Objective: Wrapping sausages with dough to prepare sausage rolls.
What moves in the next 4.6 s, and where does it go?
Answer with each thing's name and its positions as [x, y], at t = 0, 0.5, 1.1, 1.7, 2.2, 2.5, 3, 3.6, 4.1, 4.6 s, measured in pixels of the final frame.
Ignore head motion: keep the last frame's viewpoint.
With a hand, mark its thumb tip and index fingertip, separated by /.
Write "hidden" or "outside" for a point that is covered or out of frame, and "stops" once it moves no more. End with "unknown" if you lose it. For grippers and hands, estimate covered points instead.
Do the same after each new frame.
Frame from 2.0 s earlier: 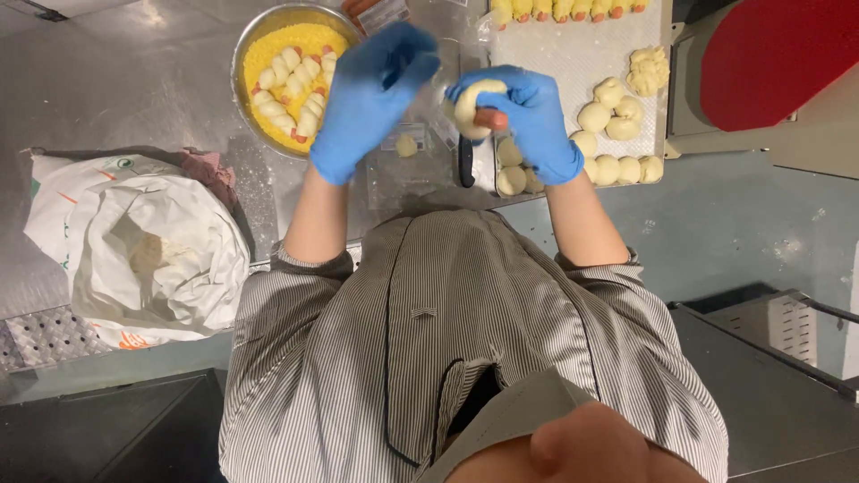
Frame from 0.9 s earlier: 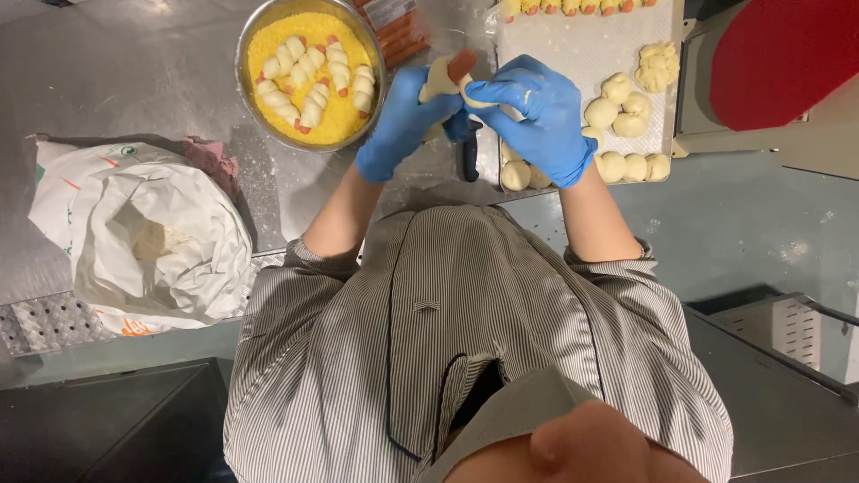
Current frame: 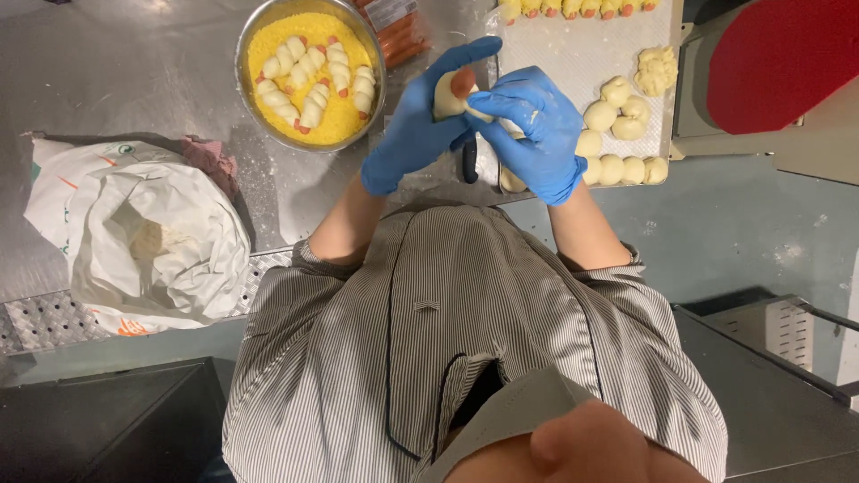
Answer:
dough-wrapped sausage: [456, 93] [461, 85] [470, 86] [459, 128] [355, 77] [342, 88] [325, 87] stops
black-handled kitchen knife: [470, 156] [470, 156] [470, 156] [470, 156] [470, 156] [470, 156] [484, 70] [525, 84] [543, 70] outside
clear plastic pack of sausages: [396, 24] [396, 24] [396, 24] [396, 24] [396, 24] [396, 24] [396, 24] [404, 31] outside [440, 2]
left hand: [487, 119]/[489, 53] [480, 102]/[479, 46] [481, 101]/[468, 64] [470, 117]/[470, 81] [367, 76]/[348, 63] [359, 104]/[341, 95] [417, 89]/[403, 71] [394, 65]/[382, 72] [395, 22]/[386, 43] [418, 50]/[425, 61]
right hand: [474, 121]/[476, 98] [488, 113]/[480, 92] [476, 106]/[477, 89] [470, 90]/[455, 94] [482, 81]/[470, 41] [507, 89]/[521, 44] [464, 147]/[483, 120] [557, 183]/[545, 165] [534, 157]/[546, 119] [470, 66]/[483, 27]

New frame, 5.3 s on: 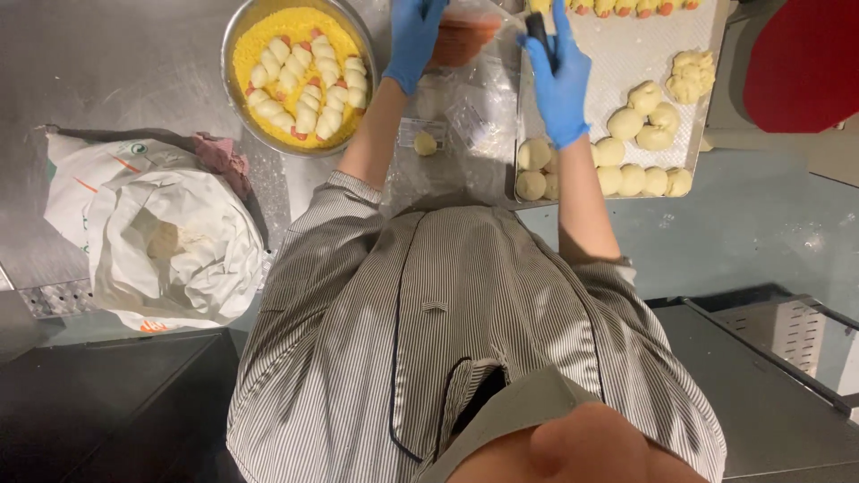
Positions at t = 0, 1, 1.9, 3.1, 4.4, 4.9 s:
black-handled kitchen knife: [534, 24] [509, 100] [654, 118] [493, 123] stops
clear plastic pack of sausages: [463, 36] [436, 45] [382, 32] [434, 40] [451, 32] [424, 66]
piece of pale dough: [624, 123] [624, 123] [624, 123] [624, 123] [641, 117] [679, 114]
left hand: outside/[440, 3] [476, 55]/[488, 47] [359, 13]/[364, 15] outside [450, 64]/[462, 33] [402, 132]/[407, 107]
right hand: [528, 39]/outside [514, 163]/[521, 134] [644, 142]/[655, 116] outside/[472, 8] [615, 114]/[647, 108] [691, 113]/[681, 95]

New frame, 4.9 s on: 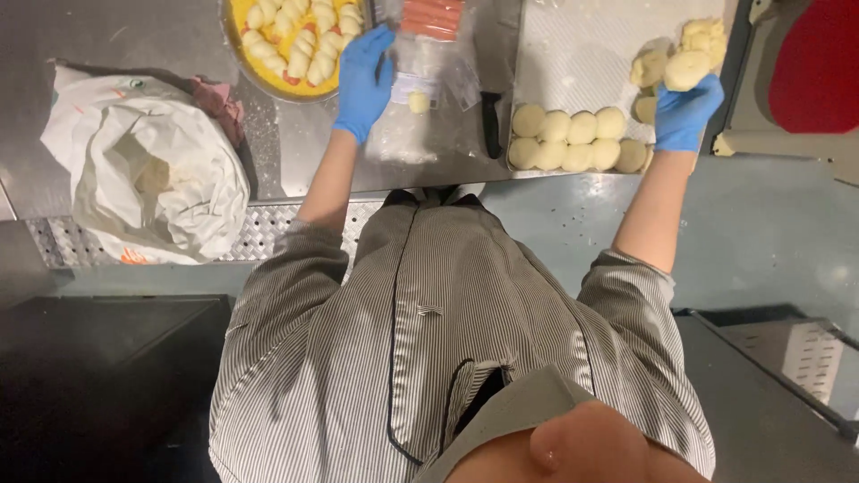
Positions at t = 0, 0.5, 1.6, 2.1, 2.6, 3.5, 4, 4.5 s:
piece of pale dough: [686, 70] [296, 118] [195, 167] [136, 144] [246, 101] [379, 105] [378, 102] [372, 108]
left hand: [385, 63]/[391, 35] [223, 172]/[214, 172] [176, 199]/[172, 191] [131, 163]/[115, 150] [197, 110]/[199, 93] [362, 114]/[365, 58] [340, 110]/[350, 68] [337, 138]/[352, 90]
right hand: [699, 71]/[690, 52] [306, 121]/[295, 109] [204, 157]/[190, 150] [130, 154]/[116, 130] [257, 97]/[253, 82] [388, 117]/[384, 93] [371, 137]/[376, 93] [397, 138]/[406, 117]

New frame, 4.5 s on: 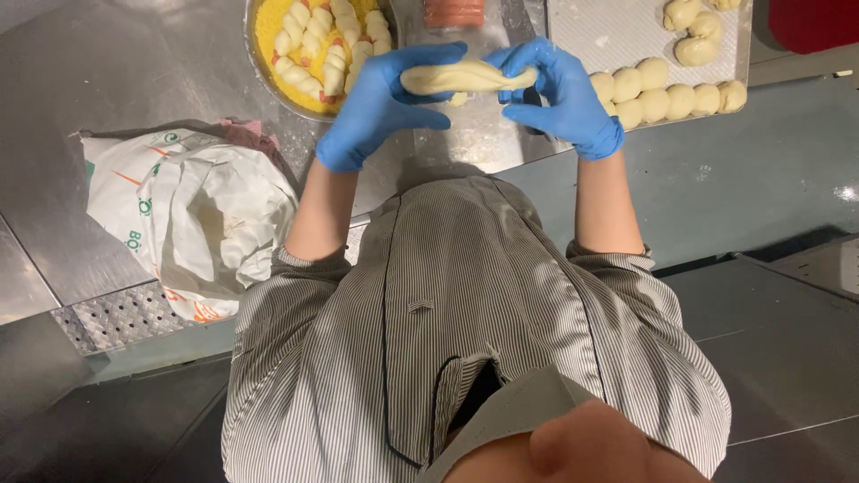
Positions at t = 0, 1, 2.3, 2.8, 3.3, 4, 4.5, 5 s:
piece of pale dough: [468, 76] [439, 117] [569, 95] [568, 82] [568, 50] [548, 49] [522, 48] [501, 92]
pink sausage: hidden hidden [462, 23] [466, 15] [570, 28] [535, 34] [495, 23] [494, 150]
left hand: [449, 110]/[460, 56] [410, 70]/[425, 68] [463, 34]/[465, 13] [463, 17]/[464, 13] [554, 47]/[561, 10] [535, 51]/[541, 11] [477, 47]/[497, 20] [488, 161]/[482, 154]
right hand: [504, 100]/[511, 74] [439, 148]/[432, 120] [552, 104]/[550, 94] [558, 85]/[566, 64] [565, 51]/[571, 48] [551, 60]/[560, 62] [554, 67]/[533, 95] [516, 53]/[505, 56]

